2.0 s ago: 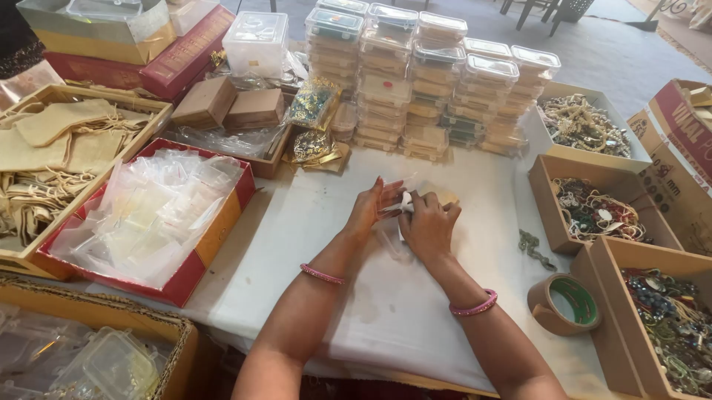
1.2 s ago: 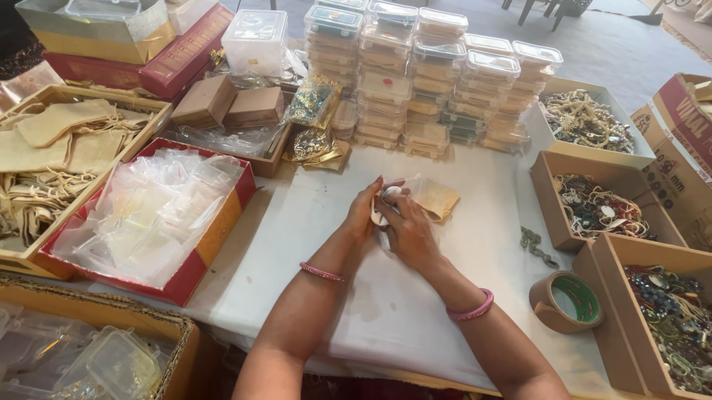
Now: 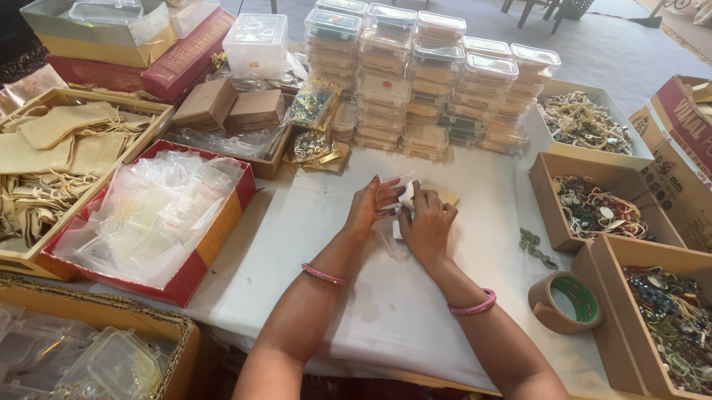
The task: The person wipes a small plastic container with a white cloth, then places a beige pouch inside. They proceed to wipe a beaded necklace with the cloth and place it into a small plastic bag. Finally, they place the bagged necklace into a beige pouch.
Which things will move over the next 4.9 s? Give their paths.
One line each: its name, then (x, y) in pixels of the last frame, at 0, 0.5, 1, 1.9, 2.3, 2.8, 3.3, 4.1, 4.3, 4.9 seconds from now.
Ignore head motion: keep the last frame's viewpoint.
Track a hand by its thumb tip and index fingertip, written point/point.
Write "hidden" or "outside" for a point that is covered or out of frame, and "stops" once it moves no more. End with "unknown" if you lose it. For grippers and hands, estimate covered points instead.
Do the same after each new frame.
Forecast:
small clear plastic container with hinged lid: (393, 214) (389, 212) (392, 207) (383, 190) (387, 178) (392, 192) (400, 193) (398, 184) (398, 187) (398, 199)
white wiping cloth: (407, 200) (390, 207) (388, 198) (409, 200) (396, 187) (399, 186) (416, 195) (400, 203) (405, 194) (415, 192)
left hand: (376, 176)/(398, 180) (371, 178)/(391, 182) (375, 176)/(400, 174) (374, 180)/(367, 169) (380, 176)/(389, 169) (371, 177)/(405, 183) (394, 186)/(404, 172) (374, 177)/(408, 186) (386, 184)/(409, 192) (397, 221)/(411, 206)
right hand: (403, 212)/(415, 183) (396, 228)/(378, 217) (393, 221)/(380, 200) (403, 204)/(411, 200) (394, 219)/(386, 188) (399, 217)/(389, 189) (425, 205)/(419, 178) (392, 225)/(377, 205) (400, 214)/(391, 195) (421, 204)/(408, 185)

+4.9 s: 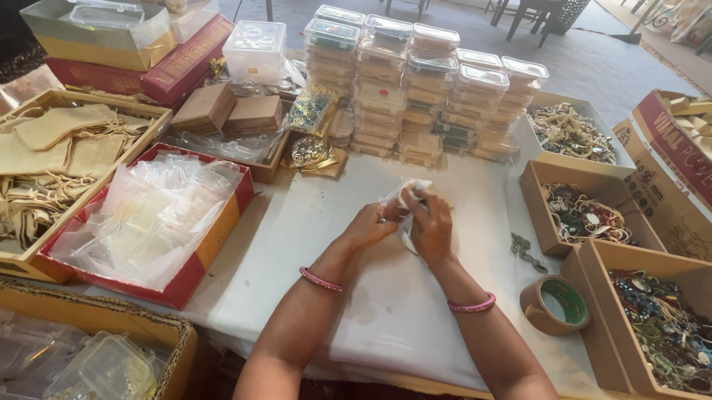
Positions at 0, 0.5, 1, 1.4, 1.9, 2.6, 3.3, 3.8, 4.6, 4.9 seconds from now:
small clear plastic container with hinged lid: (394, 204) (385, 194) (390, 197) (399, 202) (392, 198) (382, 180) (385, 182) (350, 186) (368, 183) (394, 188)
white wiping cloth: (412, 198) (403, 204) (419, 198) (418, 198) (402, 198) (397, 204) (406, 209) (373, 208) (393, 201) (416, 216)
left hand: (393, 227)/(407, 212) (382, 197)/(390, 182) (387, 198)/(401, 190) (397, 214)/(407, 196) (395, 203)/(394, 214) (385, 192)/(391, 178) (382, 188)/(393, 177) (343, 175)/(381, 186) (360, 178)/(393, 180) (393, 193)/(405, 180)
right hand: (417, 210)/(405, 191) (407, 223)/(394, 201) (422, 212)/(414, 188) (424, 213)/(415, 187) (400, 223)/(391, 209) (395, 230)/(383, 215) (406, 218)/(407, 188) (360, 246)/(355, 214) (372, 238)/(378, 196) (411, 205)/(433, 179)

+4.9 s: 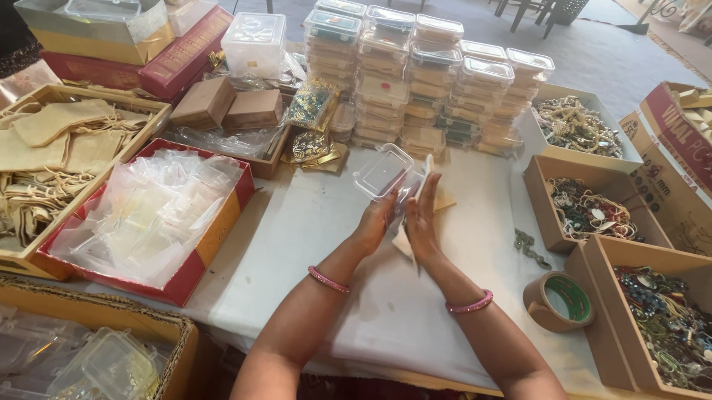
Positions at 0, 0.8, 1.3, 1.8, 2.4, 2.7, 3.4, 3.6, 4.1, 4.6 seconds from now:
small clear plastic container with hinged lid: (394, 182) (398, 184) (385, 179) (357, 173) (379, 174) (392, 186) (401, 190) (382, 183) (382, 206) (383, 202)
white wiping cloth: (416, 211) (413, 230) (401, 209) (377, 219) (398, 190) (417, 185) (412, 232) (394, 228) (391, 205) (390, 217)
left hand: (392, 188)/(405, 174) (401, 192)/(412, 176) (402, 194)/(400, 169) (364, 176)/(368, 158) (383, 181)/(395, 166) (387, 185)/(404, 179) (394, 192)/(409, 186) (376, 179)/(362, 156) (367, 180)/(395, 173) (374, 180)/(390, 168)
right hand: (411, 200)/(433, 174) (436, 196)/(403, 184) (402, 216)/(398, 178) (388, 222)/(376, 192) (390, 218)/(396, 185) (404, 212)/(408, 173) (418, 193)/(416, 189) (392, 208)/(394, 196) (381, 230)/(388, 185) (388, 214)/(387, 185)

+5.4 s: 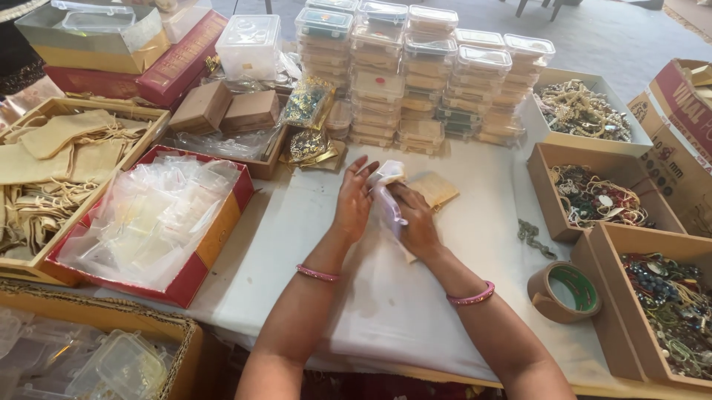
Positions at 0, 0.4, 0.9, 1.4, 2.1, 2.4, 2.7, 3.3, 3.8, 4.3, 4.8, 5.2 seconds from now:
small clear plastic container with hinged lid: (387, 204) (386, 218) (380, 218) (381, 211) (360, 202) (365, 211) (382, 212) (365, 208) (384, 198) (398, 191) stops
white wiping cloth: (394, 191) (391, 200) (387, 210) (388, 211) (369, 209) (373, 221) (388, 218) (386, 258) (388, 256) (386, 224) (397, 221) (380, 223)
left hand: (360, 172)/(366, 157) (377, 184)/(390, 170) (376, 185)/(404, 176) (371, 181)/(388, 162) (344, 166)/(377, 162) (342, 161)/(368, 162) (365, 173)/(377, 158) (345, 162)/(366, 162) (362, 169)/(385, 162) (373, 178)/(383, 158) (385, 188)/(395, 168) (378, 184)/(390, 167)
right hand: (389, 213)/(385, 194) (388, 210)/(384, 193) (382, 218)/(376, 207) (390, 208)/(385, 198) (364, 233)/(360, 214) (372, 237)/(371, 225) (383, 209)/(382, 196) (368, 234)/(364, 220) (362, 236)/(366, 201) (386, 211)/(390, 189) (395, 208)/(392, 194) (385, 224)/(375, 211)

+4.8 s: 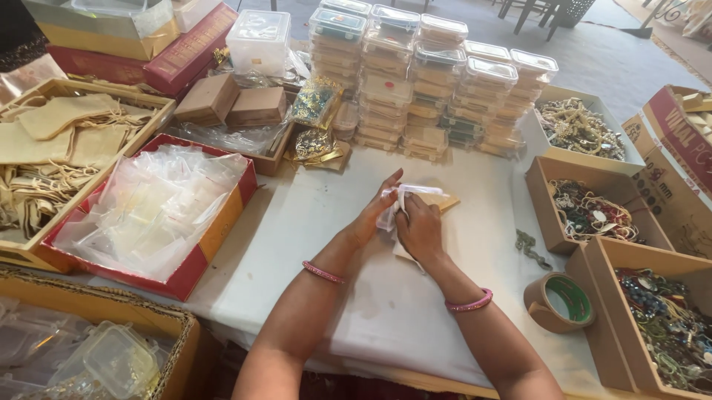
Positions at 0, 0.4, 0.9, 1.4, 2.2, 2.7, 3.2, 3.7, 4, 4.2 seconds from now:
small clear plastic container with hinged lid: (400, 203) (402, 199) (399, 201) (399, 191) (392, 192) (392, 208) stops
white wiping cloth: (402, 224) (386, 225) (396, 223) (382, 212) (417, 183) (410, 183) (415, 184) (398, 200) (404, 189) (411, 189)
left hand: (392, 191)/(401, 172) (385, 187)/(396, 171) (397, 196)/(401, 171) (380, 186)/(397, 169) (378, 175)/(391, 170) (374, 178)/(395, 163) (367, 171)/(397, 166) (366, 170)/(398, 172) (367, 172)/(399, 176) (373, 173)/(399, 174)
right hand: (400, 211)/(398, 197) (391, 226)/(382, 214) (399, 214)/(397, 195) (395, 220)/(380, 216) (401, 205)/(409, 179) (401, 203)/(405, 177) (399, 203)/(409, 174) (403, 210)/(390, 203) (403, 210)/(393, 185) (409, 205)/(405, 178)

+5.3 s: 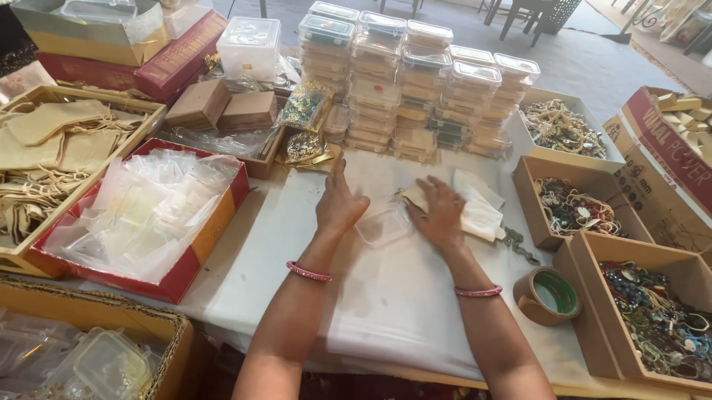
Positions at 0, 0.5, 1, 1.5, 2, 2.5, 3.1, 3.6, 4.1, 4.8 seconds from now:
small clear plastic container with hinged lid: (377, 211) (387, 191) (398, 195) (399, 202) stops
beige drawstring pouch: (418, 198) (419, 193) (426, 174) (398, 196) (399, 190) (397, 197) (399, 198) (397, 209) (393, 219) (391, 218)
left hand: (362, 200)/(340, 158) (369, 191)/(364, 167) (383, 211)/(385, 176) (383, 190)/(381, 182) (384, 192)/(384, 186) (389, 198)/(377, 185) (382, 192)/(382, 181) (388, 197)/(380, 191) (376, 205)/(383, 198) (381, 223)/(380, 199)
right hand: (414, 206)/(422, 182) (433, 203)/(428, 185) (439, 187)/(443, 182) (415, 195)/(420, 183) (418, 199)/(416, 184) (407, 205)/(410, 194) (413, 197)/(416, 190) (408, 203)/(411, 195) (409, 221)/(407, 217) (393, 223)/(399, 209)

